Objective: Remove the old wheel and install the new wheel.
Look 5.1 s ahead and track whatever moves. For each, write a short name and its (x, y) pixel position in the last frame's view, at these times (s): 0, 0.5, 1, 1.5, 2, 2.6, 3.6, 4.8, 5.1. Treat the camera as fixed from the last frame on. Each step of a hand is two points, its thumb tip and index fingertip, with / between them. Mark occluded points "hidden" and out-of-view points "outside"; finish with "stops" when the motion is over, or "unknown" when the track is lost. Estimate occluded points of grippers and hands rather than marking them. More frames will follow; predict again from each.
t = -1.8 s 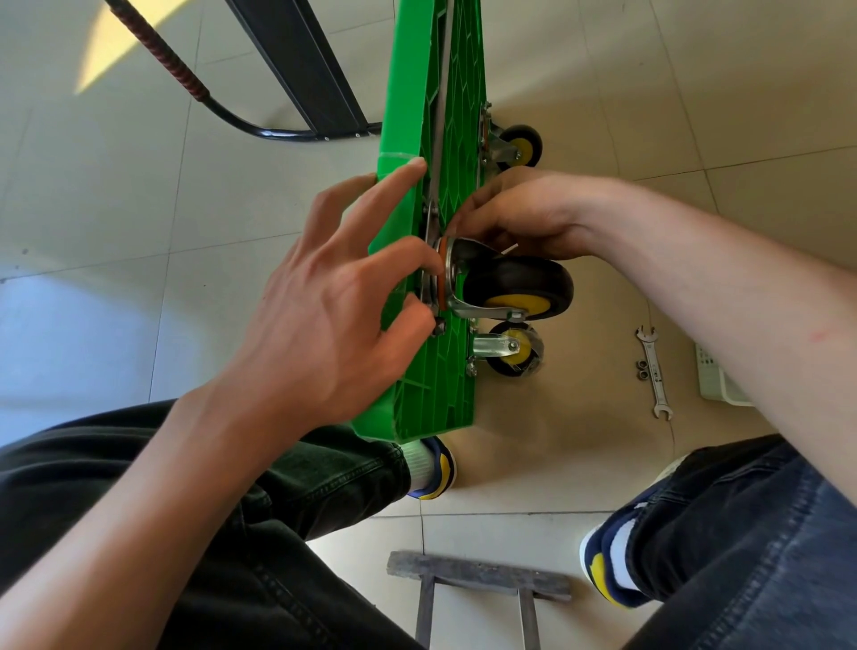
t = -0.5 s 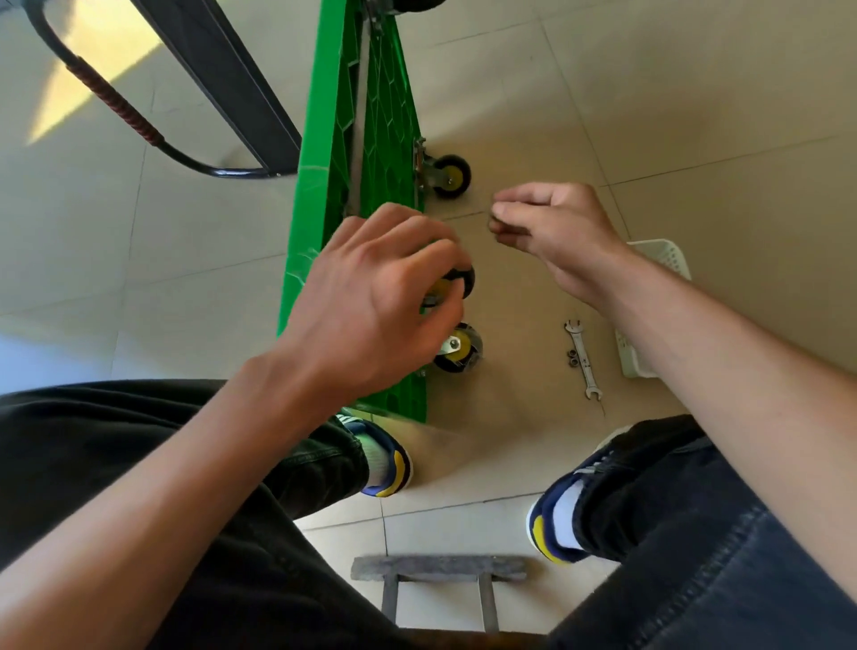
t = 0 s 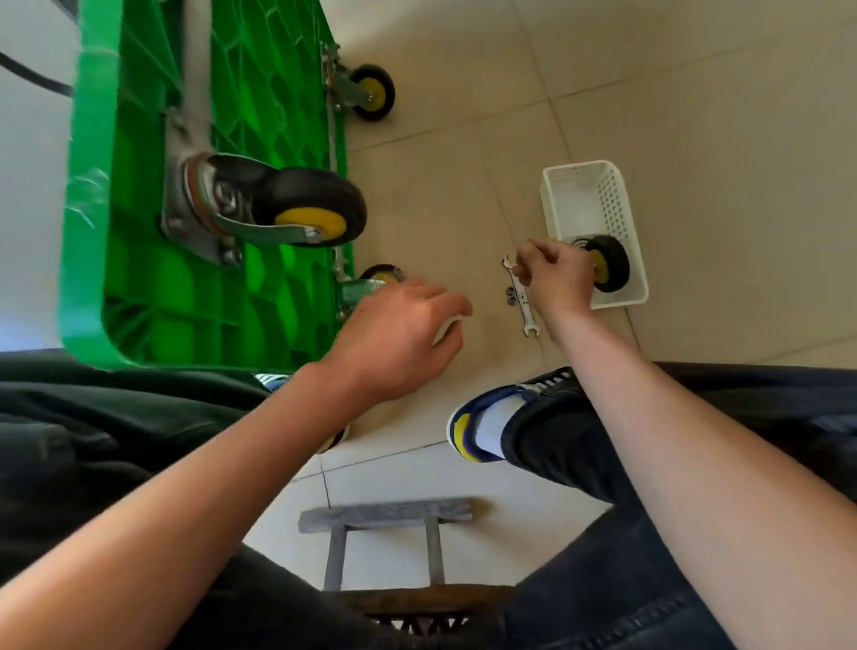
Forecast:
small steel hex nut: (516, 269) (528, 317) (516, 314) (503, 311) stops
left hand: (455, 322)/(460, 314) (454, 342)/(461, 338) (451, 355)/(462, 355) (448, 339)/(458, 339) (412, 326)/(428, 317) (194, 257)/(214, 247) (143, 260)/(159, 218) stops
right hand: (523, 248)/(514, 254) (517, 319)/(517, 320) (509, 325)/(514, 320) (528, 316)/(523, 303) (478, 276)/(466, 266) (295, 267)/(290, 270) (238, 256)/(231, 266) (251, 268)/(236, 254) (254, 267)/(242, 249)

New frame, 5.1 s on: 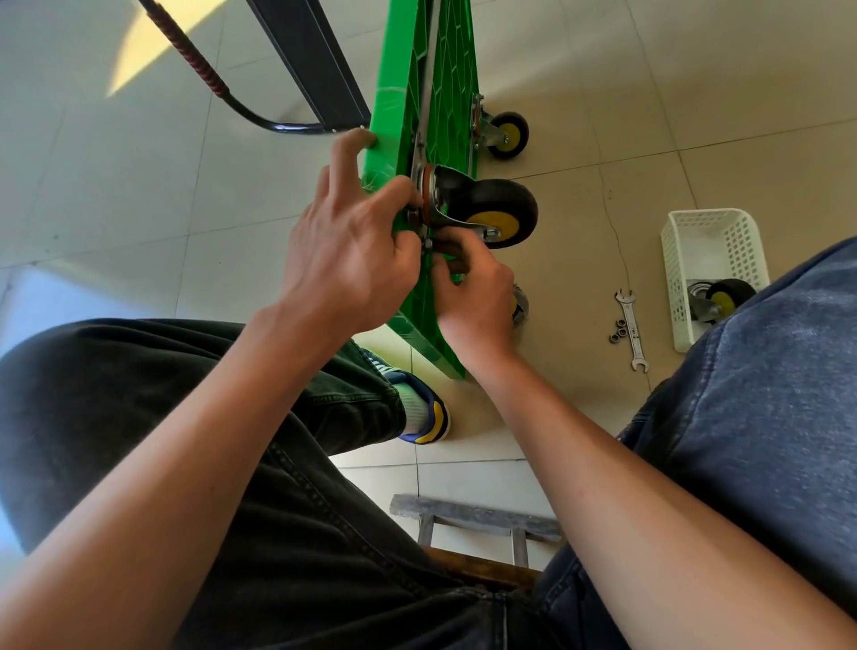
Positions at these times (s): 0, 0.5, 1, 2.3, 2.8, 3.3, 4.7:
small steel hex nut: (428, 244) (429, 244) (429, 244) hidden (430, 244) (430, 243) (463, 249)
left hand: (400, 227)/(405, 207) (401, 228)/(406, 209) (399, 226)/(409, 209) (404, 227)/(411, 211) (400, 226)/(409, 208) (401, 226)/(410, 208) (408, 227)/(417, 191)
right hand: (440, 254)/(433, 239) (426, 236)/(421, 268) (439, 258)/(428, 241) (430, 234)/(426, 263) (440, 257)/(428, 234) (433, 243)/(435, 246) (454, 250)/(452, 250)

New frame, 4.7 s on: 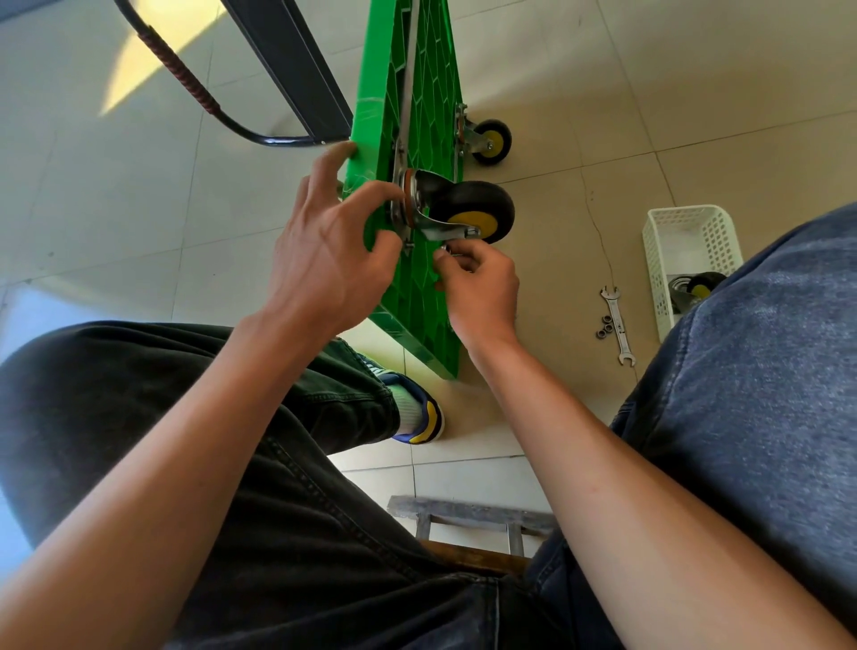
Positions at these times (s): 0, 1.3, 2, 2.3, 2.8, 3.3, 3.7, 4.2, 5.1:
black and yellow swivel caster wheel: (458, 208) (458, 208) (458, 208) (458, 208) (458, 208) (456, 208) (459, 205) (476, 202) (619, 333)
small steel hex nut: (446, 248) (605, 350) (611, 345) (609, 341) hidden hidden hidden hidden hidden
left hand: (388, 227)/(397, 193) (568, 340)/(568, 332) (559, 340)/(566, 336) (558, 335)/(566, 330) (507, 285)/(512, 272) (474, 269)/(450, 235) (478, 263)/(454, 222) (489, 254)/(475, 219) (608, 320)/(612, 341)
right hand: (436, 249)/(435, 250) (608, 353)/(602, 352) (617, 341)/(616, 342) (620, 332)/(621, 334) (594, 258)/(583, 248) (491, 190)/(479, 195) (486, 189)/(487, 182) (512, 181)/(508, 174) (656, 323)/(656, 326)

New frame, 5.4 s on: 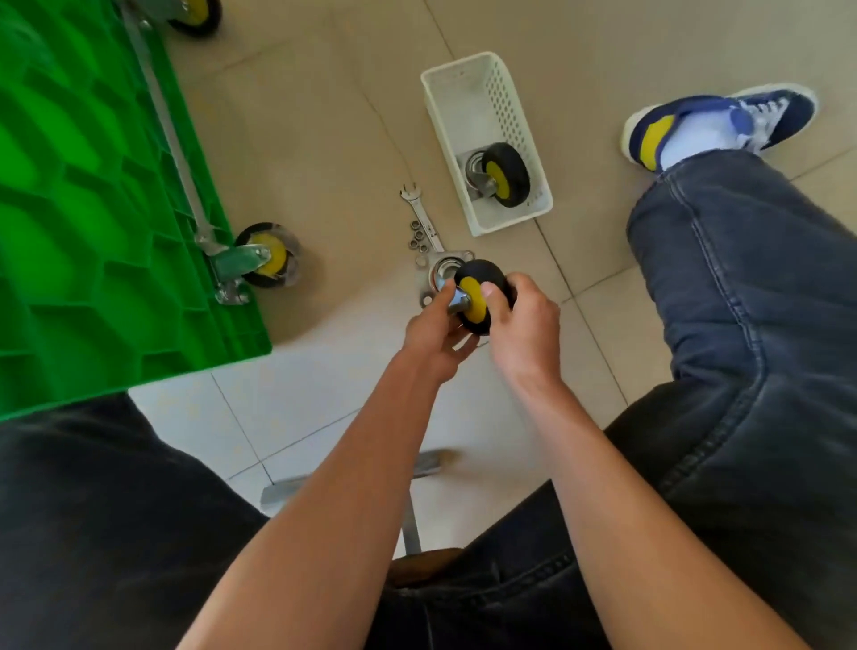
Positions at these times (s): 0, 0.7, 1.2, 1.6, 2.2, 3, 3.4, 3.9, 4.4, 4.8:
black and yellow swivel caster wheel: (469, 288) (512, 272) (511, 271) (495, 267) stops
black and yellow swivel caster wheel: (498, 174) (498, 174) (498, 174) (500, 173) (507, 166) (413, 130) (283, 95) (117, 19) outside outside
left hand: (459, 283)/(466, 298) (505, 266)/(520, 287) (500, 266)/(509, 284) (466, 206)/(467, 184) (493, 230)/(474, 188) (289, 122)/(333, 137) (60, 34)/(159, 64) outside outside outside
right hand: (493, 278)/(497, 286) (528, 269)/(535, 270) (522, 264)/(533, 269) (506, 189)/(523, 176) (514, 159)/(520, 179) (439, 186)/(448, 167) (234, 127)/(240, 14) outside outside outside

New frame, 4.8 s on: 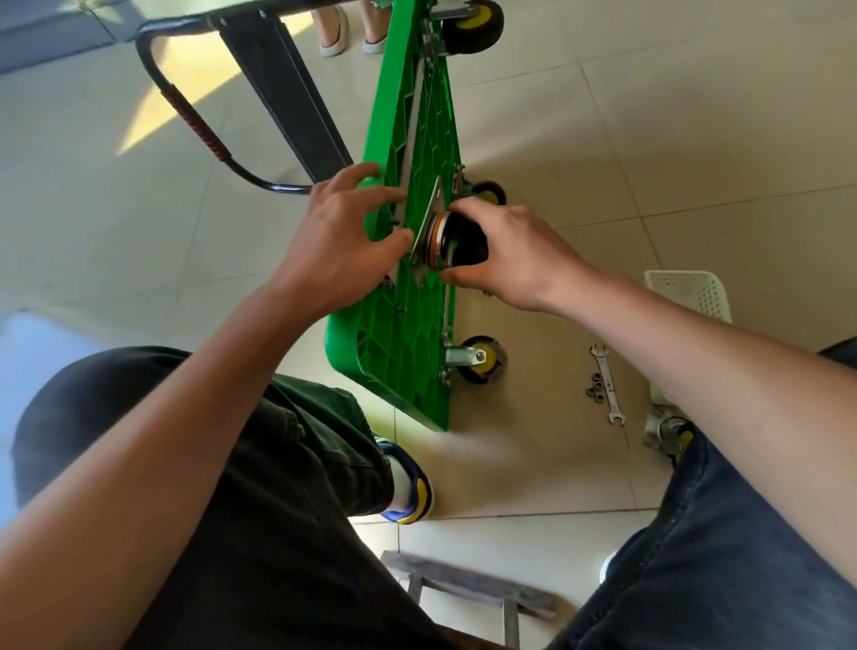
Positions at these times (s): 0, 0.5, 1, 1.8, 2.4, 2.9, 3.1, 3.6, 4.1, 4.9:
black and yellow swivel caster wheel: (453, 239) (430, 259) (420, 261) (419, 266) (420, 265) (421, 265) (421, 266) (440, 270) (454, 289) (454, 289)
left hand: (409, 230)/(407, 191) (382, 235)/(377, 163) (379, 237)/(375, 161) (392, 236)/(374, 166) (387, 234)/(370, 163) (389, 219)/(370, 168) (384, 216)/(375, 178) (384, 214)/(390, 200) (432, 230)/(437, 210) (582, 381)/(582, 364)
right hand: (444, 279)/(451, 216) (427, 294)/(419, 226) (416, 295)/(407, 233) (407, 292)/(400, 223) (408, 296)/(401, 227) (410, 298)/(414, 238) (412, 300)/(414, 237) (418, 292)/(422, 257) (460, 296)/(466, 235) (622, 378)/(627, 358)

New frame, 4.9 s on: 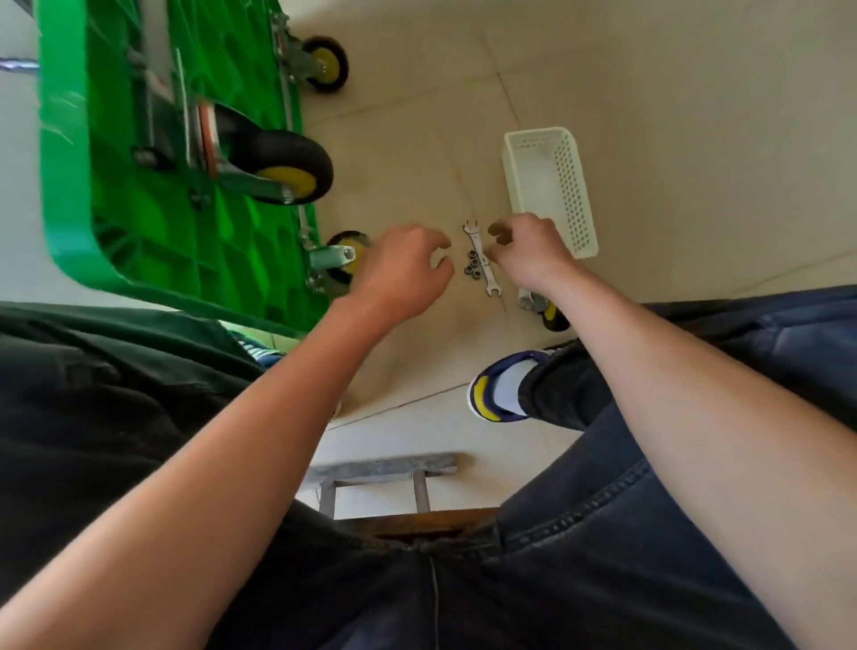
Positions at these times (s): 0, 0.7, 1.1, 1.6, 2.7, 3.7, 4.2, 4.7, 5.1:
black and yellow swivel caster wheel: (261, 158) (261, 158) (261, 158) (261, 158) (261, 158) (272, 150) (258, 136) (252, 127) (262, 157)
small steel hex nut: (475, 276) (475, 276) (476, 278) (464, 239) (326, 119) hidden hidden hidden (249, 84)
left hand: (447, 254)/(446, 238) (441, 278)/(442, 277) (445, 281)/(449, 283) (431, 265)/(434, 261) (170, 68)/(150, 7) (189, 106)/(114, 13) (176, 88)/(111, 3) (151, 96)/(110, 5) (146, 103)/(112, 7)
right hand: (488, 246)/(492, 226) (483, 284)/(482, 274) (476, 278)/(483, 277) (460, 245)/(465, 238) (328, 119)/(323, 130) (301, 76)/(288, 100) (290, 58)/(278, 79) (274, 35)/(266, 67) (249, 85)/(249, 83)

